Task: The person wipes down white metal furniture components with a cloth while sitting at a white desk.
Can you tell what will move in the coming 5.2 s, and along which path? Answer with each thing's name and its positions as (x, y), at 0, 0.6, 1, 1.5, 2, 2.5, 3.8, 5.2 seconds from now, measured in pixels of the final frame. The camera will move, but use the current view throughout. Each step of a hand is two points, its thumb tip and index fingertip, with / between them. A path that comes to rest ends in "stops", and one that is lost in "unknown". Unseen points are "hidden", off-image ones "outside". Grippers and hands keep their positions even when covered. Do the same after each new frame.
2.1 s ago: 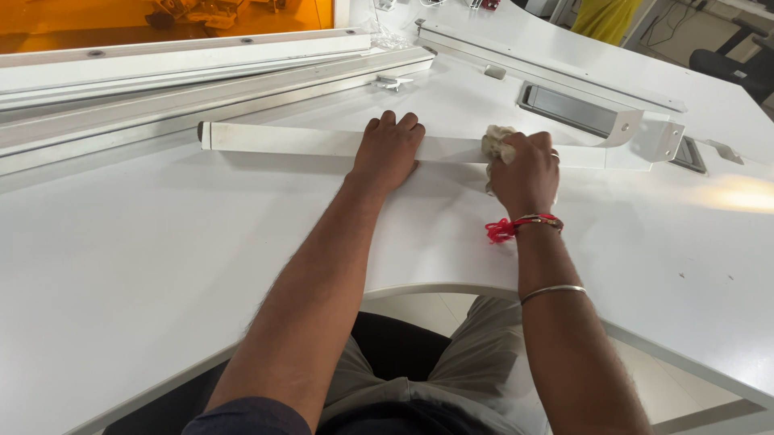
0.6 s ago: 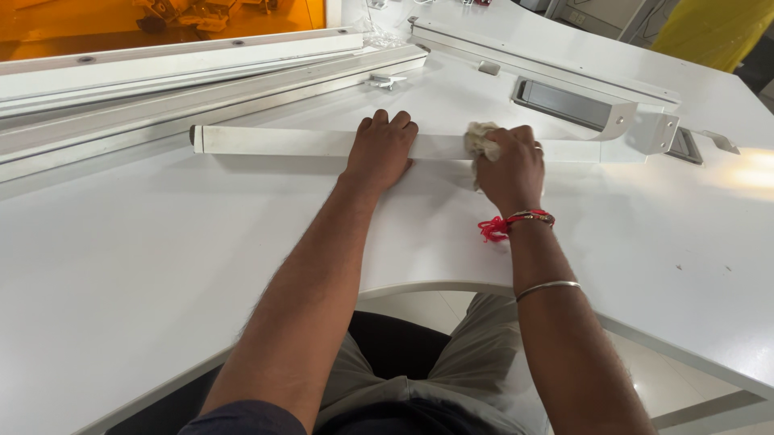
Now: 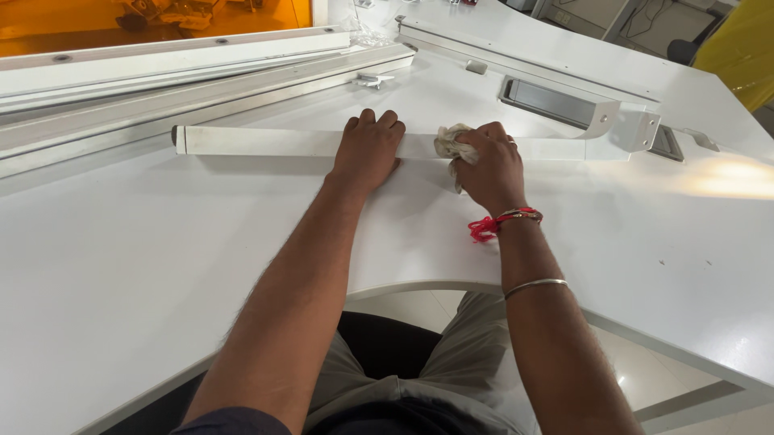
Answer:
white metal table leg with bracket: (416, 146) (419, 146) (418, 146) (418, 146) (418, 148) (412, 148) (397, 145) (395, 145)
left hand: (391, 162)/(394, 136) (391, 161)/(395, 136) (391, 162)/(395, 136) (390, 162)/(393, 136) (388, 164)/(393, 138) (416, 147)/(417, 138) (411, 160)/(410, 137) (409, 161)/(407, 138)
right hand: (461, 162)/(462, 141) (473, 158)/(476, 137) (464, 161)/(465, 138) (470, 159)/(476, 136) (459, 164)/(461, 136) (450, 165)/(454, 140) (454, 163)/(455, 134) (476, 163)/(478, 132)

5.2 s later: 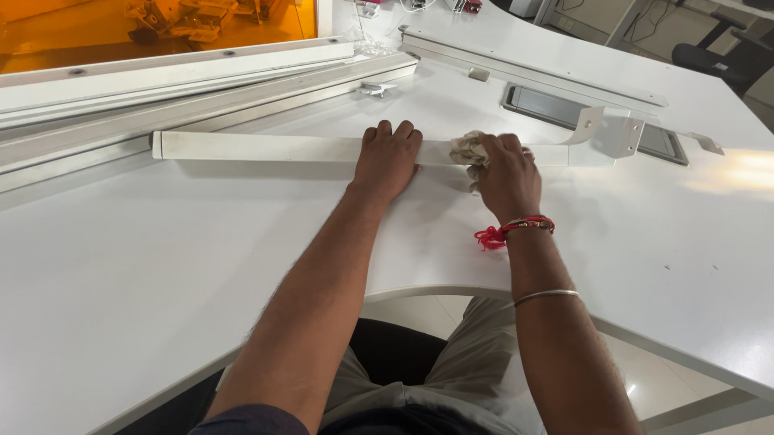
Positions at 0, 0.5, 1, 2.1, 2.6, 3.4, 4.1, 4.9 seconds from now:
white metal table leg with bracket: (399, 151) (397, 151) (395, 149) (395, 150) (392, 150) (384, 150) (387, 152) (359, 155)
left hand: (413, 167)/(411, 144) (413, 167)/(412, 143) (413, 166)/(411, 143) (412, 168)/(410, 142) (412, 167)/(409, 142) (396, 167)/(398, 140) (399, 150)/(407, 138) (431, 163)/(436, 155)
right hand: (479, 169)/(481, 139) (468, 160)/(476, 145) (466, 163)/(469, 140) (469, 163)/(474, 136) (469, 164)/(473, 137) (467, 175)/(490, 128) (478, 163)/(479, 148) (458, 176)/(463, 147)

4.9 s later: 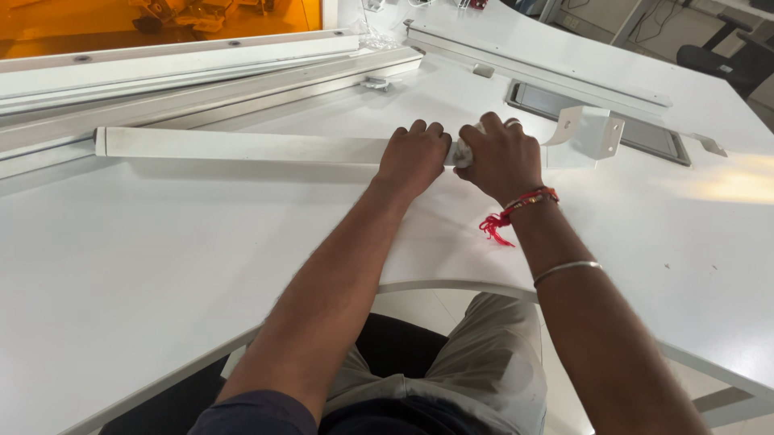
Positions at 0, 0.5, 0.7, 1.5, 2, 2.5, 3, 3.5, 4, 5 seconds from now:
white metal table leg with bracket: (360, 151) (362, 146) (362, 147) (361, 146) (361, 147) (356, 147) (355, 149) (344, 148) (337, 150) (334, 152)
crumpled off-white cloth: (463, 151) (501, 138) (501, 135) (498, 126) (497, 123) (487, 126) (492, 130) (506, 130) (521, 132) (561, 139)
left hand: (432, 160)/(438, 152) (451, 160)/(437, 138) (454, 160)/(438, 136) (453, 146)/(440, 127) (452, 152)/(438, 129) (452, 154)/(438, 129) (450, 155)/(438, 131) (451, 155)/(433, 136) (448, 159)/(426, 136) (444, 171)/(422, 137)
right hand: (460, 172)/(465, 143) (491, 148)/(515, 119) (490, 146)/(508, 121) (491, 131)/(507, 106) (492, 137)/(505, 111) (488, 137)/(496, 112) (492, 139)/(498, 114) (506, 138)/(512, 116) (519, 139)/(530, 117) (561, 154)/(572, 130)

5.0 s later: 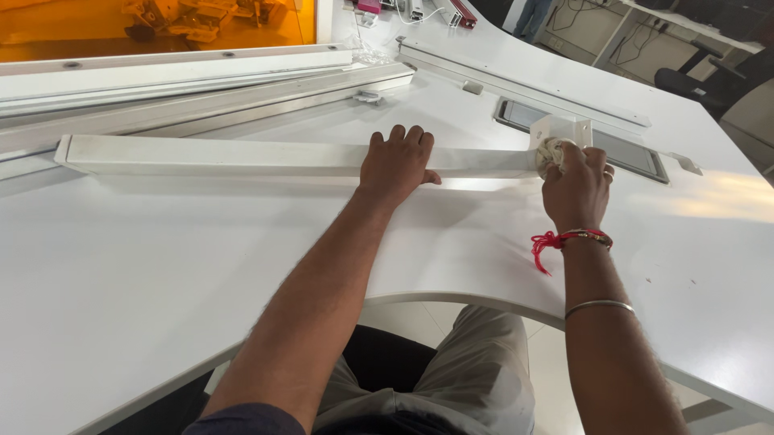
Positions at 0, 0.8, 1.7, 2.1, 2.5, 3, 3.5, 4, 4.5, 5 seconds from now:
white metal table leg with bracket: (329, 160) (327, 164) (333, 167) (331, 165) (334, 166) (333, 163) (338, 169) (345, 170) (344, 170) (373, 165)
crumpled off-white cloth: (551, 155) (554, 144) (552, 139) (555, 147) (556, 141) (545, 153) (486, 148) (488, 136) (477, 137) (494, 135)
left hand: (438, 182)/(417, 148) (433, 187)/(416, 152) (434, 189)/(419, 157) (434, 189)/(417, 157) (436, 189)/(420, 158) (437, 187)/(416, 156) (444, 183)/(414, 159) (460, 173)/(423, 162) (446, 188)/(421, 157) (392, 196)/(389, 141)
right hand: (551, 168)/(561, 146) (547, 163)/(553, 139) (556, 147)/(556, 129) (554, 157)/(555, 145) (560, 153)/(559, 137) (539, 162)/(547, 150) (485, 159)/(485, 137) (463, 190)/(477, 132) (455, 190)/(470, 155) (475, 188)/(487, 152)

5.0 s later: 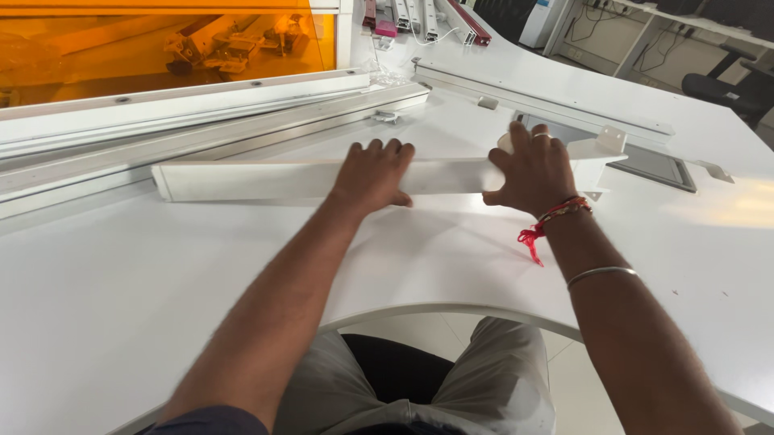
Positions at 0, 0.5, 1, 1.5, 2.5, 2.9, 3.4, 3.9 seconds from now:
white metal table leg with bracket: (389, 178) (411, 175) (430, 173) (436, 174) (483, 173) (508, 172) (518, 170) (521, 171)
crumpled off-white cloth: (508, 144) (522, 145) (430, 159) (455, 147) (495, 151) (516, 150) (527, 154) (422, 160)
left hand: (409, 207)/(404, 154) (398, 201)/(374, 163) (418, 200)/(400, 165) (416, 200)/(407, 165) (329, 127)/(313, 165) (326, 134)/(322, 168) (339, 146)/(336, 141) (337, 143)/(333, 153)
right hand: (491, 196)/(501, 160) (499, 166)/(506, 149) (432, 183)/(434, 149) (442, 196)/(438, 145) (483, 197)/(480, 156) (501, 195)/(501, 158) (495, 191)/(513, 153) (417, 181)/(407, 164)

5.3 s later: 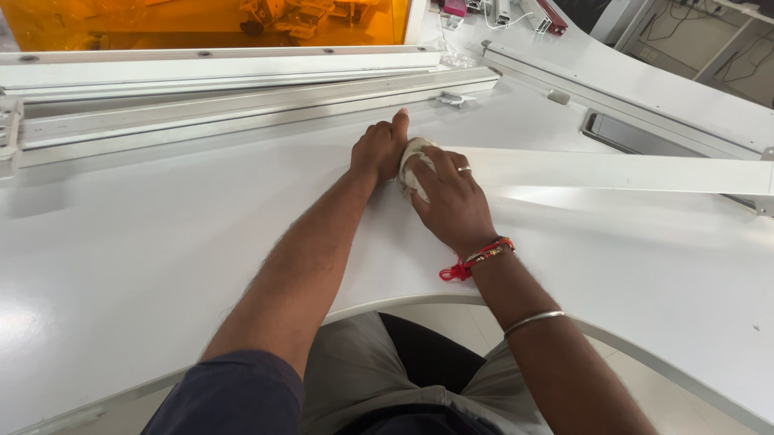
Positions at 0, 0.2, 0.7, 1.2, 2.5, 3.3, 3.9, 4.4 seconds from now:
crumpled off-white cloth: (416, 167) (436, 161) (426, 165) (429, 167) (460, 170) (460, 169) (469, 169) (494, 165)
left hand: (402, 113)/(399, 142) (401, 115)/(399, 142) (399, 113)/(397, 146) (401, 114)/(399, 149) (400, 121)/(396, 138) (399, 128)/(394, 135) (398, 119)/(394, 141) (399, 127)/(394, 133)
right hand: (418, 192)/(417, 163) (437, 181)/(439, 156) (431, 189)/(433, 158) (435, 189)/(437, 159) (455, 185)/(468, 161) (458, 189)/(469, 163) (468, 185)/(480, 159) (487, 184)/(500, 154)

